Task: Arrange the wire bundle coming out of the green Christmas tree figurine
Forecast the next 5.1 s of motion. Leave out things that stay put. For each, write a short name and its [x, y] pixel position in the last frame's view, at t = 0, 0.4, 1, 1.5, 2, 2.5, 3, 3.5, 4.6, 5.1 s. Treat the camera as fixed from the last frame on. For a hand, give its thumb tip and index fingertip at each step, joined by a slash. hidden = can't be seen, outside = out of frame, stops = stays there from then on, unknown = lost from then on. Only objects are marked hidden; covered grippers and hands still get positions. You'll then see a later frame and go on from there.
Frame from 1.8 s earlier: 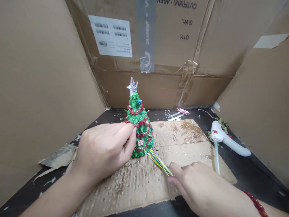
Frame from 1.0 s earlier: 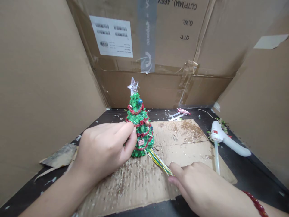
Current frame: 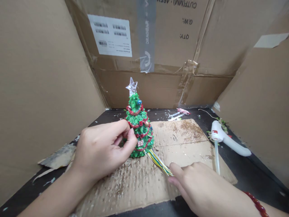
left hand: [129, 132]/[121, 145] [129, 131]/[122, 144] [131, 132]/[123, 143] [144, 129]/[115, 99] [146, 128]/[137, 116] [148, 131]/[136, 116] [143, 127]/[131, 110] [132, 119]/[125, 102] [140, 125]/[129, 95] [141, 125]/[132, 103]

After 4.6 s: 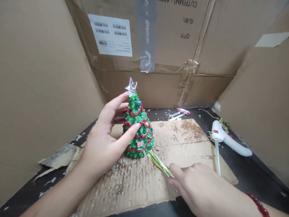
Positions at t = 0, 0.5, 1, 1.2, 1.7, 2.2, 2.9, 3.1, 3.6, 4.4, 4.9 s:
yellow, green and white wire bundle: [161, 165] [161, 165] [161, 165] [161, 165] [162, 166] [163, 167] [165, 170] [165, 171] [167, 173] [168, 174] [165, 173]
left hand: [140, 125]/[129, 95] [141, 125]/[132, 103] stops
right hand: [175, 178]/[177, 185] [175, 178]/[177, 185] [178, 178]/[180, 187] [177, 178]/[181, 188] [177, 178]/[181, 188] [175, 180]/[181, 191] [173, 176]/[185, 190] [175, 177]/[186, 192] [180, 176]/[195, 195] [185, 177]/[200, 203] [178, 183]/[188, 195]

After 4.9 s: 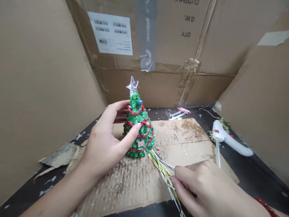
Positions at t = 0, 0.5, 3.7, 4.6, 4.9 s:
yellow, green and white wire bundle: [166, 172] [166, 173] hidden [164, 160] [165, 161]
right hand: [179, 183]/[189, 194] [185, 191]/[192, 204] unknown

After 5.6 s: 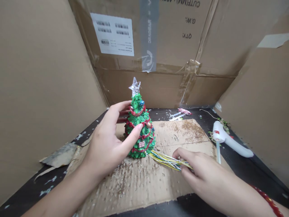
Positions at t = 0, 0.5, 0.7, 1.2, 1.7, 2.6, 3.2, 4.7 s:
yellow, green and white wire bundle: [168, 161] [165, 162] [163, 162] [162, 163] stops
left hand: [143, 127]/[135, 104] [143, 127]/[135, 104] [142, 126]/[135, 104] [143, 127]/[135, 103] [143, 128]/[136, 104] [142, 126]/[135, 104] [143, 127]/[135, 103] [152, 134]/[136, 110]
right hand: [185, 168]/[176, 170] [177, 169]/[184, 179] [178, 170]/[185, 182] [174, 173]/[183, 186] [183, 175]/[184, 186] [181, 177]/[182, 187] stops

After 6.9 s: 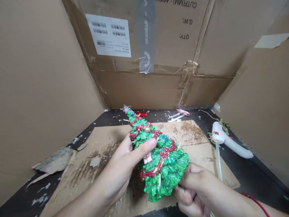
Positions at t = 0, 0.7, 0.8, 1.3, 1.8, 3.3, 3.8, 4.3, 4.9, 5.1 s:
green Christmas tree figurine: [154, 152] [156, 153] [155, 153] [152, 151] [144, 141] [129, 122] [132, 118] [131, 118] stops
yellow, green and white wire bundle: [182, 186] [180, 183] [180, 182] [178, 180] [178, 172] [164, 160] [164, 160] [164, 160] [160, 155] [162, 156]
left hand: [156, 134]/[152, 132] [159, 137]/[154, 133] [158, 136]/[154, 133] [155, 134]/[153, 132] [151, 133]/[141, 124] [145, 131]/[124, 107] [144, 129]/[126, 113] [146, 131]/[125, 113] [140, 128]/[123, 107] [140, 128]/[121, 106]
right hand: [167, 177]/[179, 182] [170, 176]/[183, 186] [171, 172]/[184, 190] [169, 178]/[170, 202] [170, 170]/[178, 188] [188, 208]/[196, 212] unknown

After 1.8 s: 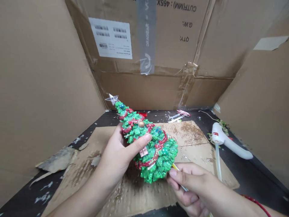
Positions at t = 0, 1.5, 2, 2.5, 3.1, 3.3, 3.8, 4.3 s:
green Christmas tree figurine: [145, 140] [130, 122] [132, 118] [132, 119] [131, 121] [131, 121] stops
yellow, green and white wire bundle: [177, 171] [164, 160] [164, 160] [164, 160] [160, 154] [162, 156] [162, 158] [164, 159]
left hand: [152, 132]/[142, 124] [146, 131]/[125, 107] [144, 129]/[127, 113] [147, 131]/[127, 113] [141, 128]/[124, 107] [141, 128]/[123, 106] [133, 120]/[123, 108] [131, 119]/[124, 115]
right hand: [169, 168]/[177, 186] [186, 203]/[194, 208] unknown

